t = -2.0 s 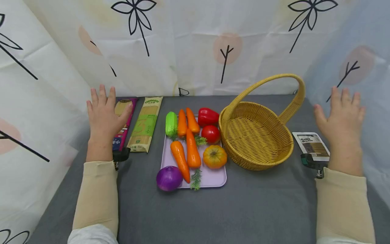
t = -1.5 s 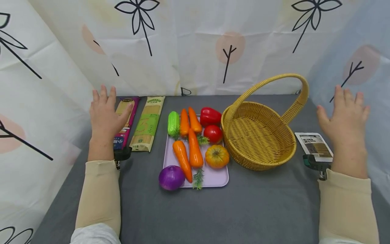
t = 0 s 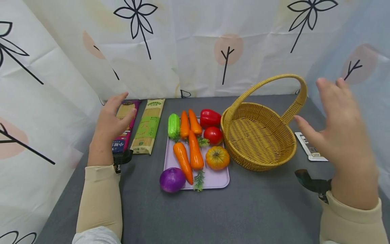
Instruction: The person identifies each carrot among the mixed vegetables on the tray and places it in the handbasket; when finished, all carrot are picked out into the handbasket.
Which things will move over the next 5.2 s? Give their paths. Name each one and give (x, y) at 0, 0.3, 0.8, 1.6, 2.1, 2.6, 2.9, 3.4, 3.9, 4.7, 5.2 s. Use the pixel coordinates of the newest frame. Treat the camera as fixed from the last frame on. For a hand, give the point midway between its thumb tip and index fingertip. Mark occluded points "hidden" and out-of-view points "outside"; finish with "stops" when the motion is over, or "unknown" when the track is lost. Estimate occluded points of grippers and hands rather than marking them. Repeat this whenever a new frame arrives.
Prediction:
orange carrot with green leaves: (195, 152) (195, 152) (195, 152) (195, 152) (195, 152) (195, 152) (195, 152) (195, 152) (195, 152) (192, 149) (192, 143)
left hand: (130, 101) (138, 104) (149, 113) (157, 136) (161, 141) (164, 146) (166, 146) (167, 148) stops
right hand: (309, 99) (302, 104) (299, 110) (288, 111) (273, 118) (234, 137) (218, 144) (197, 162) (195, 165) (190, 160) (190, 151)

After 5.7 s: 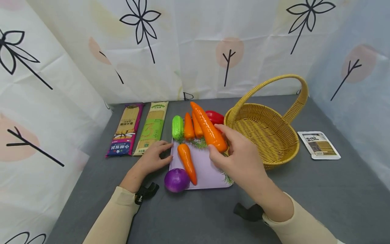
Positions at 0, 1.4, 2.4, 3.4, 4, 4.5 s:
orange carrot with green leaves: (209, 129) (303, 108) (277, 111) (244, 140) (241, 145) (242, 147)
right hand: (212, 138) (319, 111) (285, 117) (248, 148) (246, 155) (251, 135)

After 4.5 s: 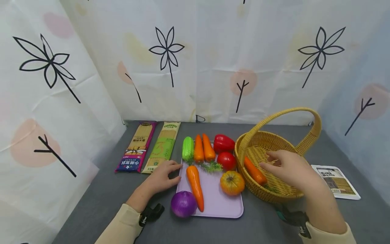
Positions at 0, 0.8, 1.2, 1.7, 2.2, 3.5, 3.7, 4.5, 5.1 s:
orange carrot with green leaves: (196, 186) (196, 186) (196, 186) (196, 186) (196, 186) (197, 164) (200, 157) (251, 137) (303, 130)
right hand: (262, 160) (273, 147) (246, 151) (219, 161) (199, 165) (201, 168) (205, 163) (262, 142) (318, 135)

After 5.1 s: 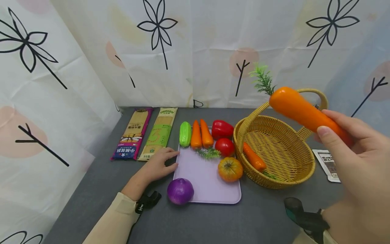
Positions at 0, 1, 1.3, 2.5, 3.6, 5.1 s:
orange carrot with green leaves: (308, 115) (317, 121) (301, 121) (263, 140) (265, 156) (265, 156)
right hand: (324, 120) (333, 126) (316, 129) (269, 147) (271, 150) (206, 144)

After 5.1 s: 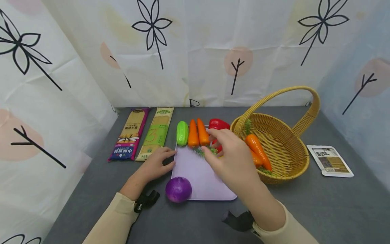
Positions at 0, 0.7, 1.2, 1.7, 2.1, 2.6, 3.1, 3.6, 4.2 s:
orange carrot with green leaves: (193, 134) (193, 134) (192, 138) (192, 143) (196, 136) (207, 120) (236, 109) (288, 101) (328, 103)
orange carrot with green leaves: (203, 133) (203, 133) (203, 133) (203, 133) (206, 147) (211, 165) (200, 175) stops
small green cucumber: (182, 134) (182, 134) (182, 134) (182, 134) (180, 133) (200, 132) stops
right hand: (203, 142) (189, 151) (193, 150) (191, 148) (198, 134) (215, 121) (251, 110) (307, 108) (355, 108)

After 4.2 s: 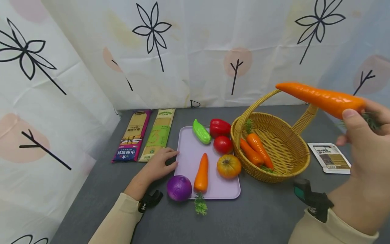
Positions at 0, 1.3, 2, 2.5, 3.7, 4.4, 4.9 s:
orange carrot with green leaves: (323, 100) (277, 130) (275, 141) (272, 146) stops
right hand: (352, 105) (284, 125) (282, 145) (283, 148) (251, 122) (207, 151) (197, 171)

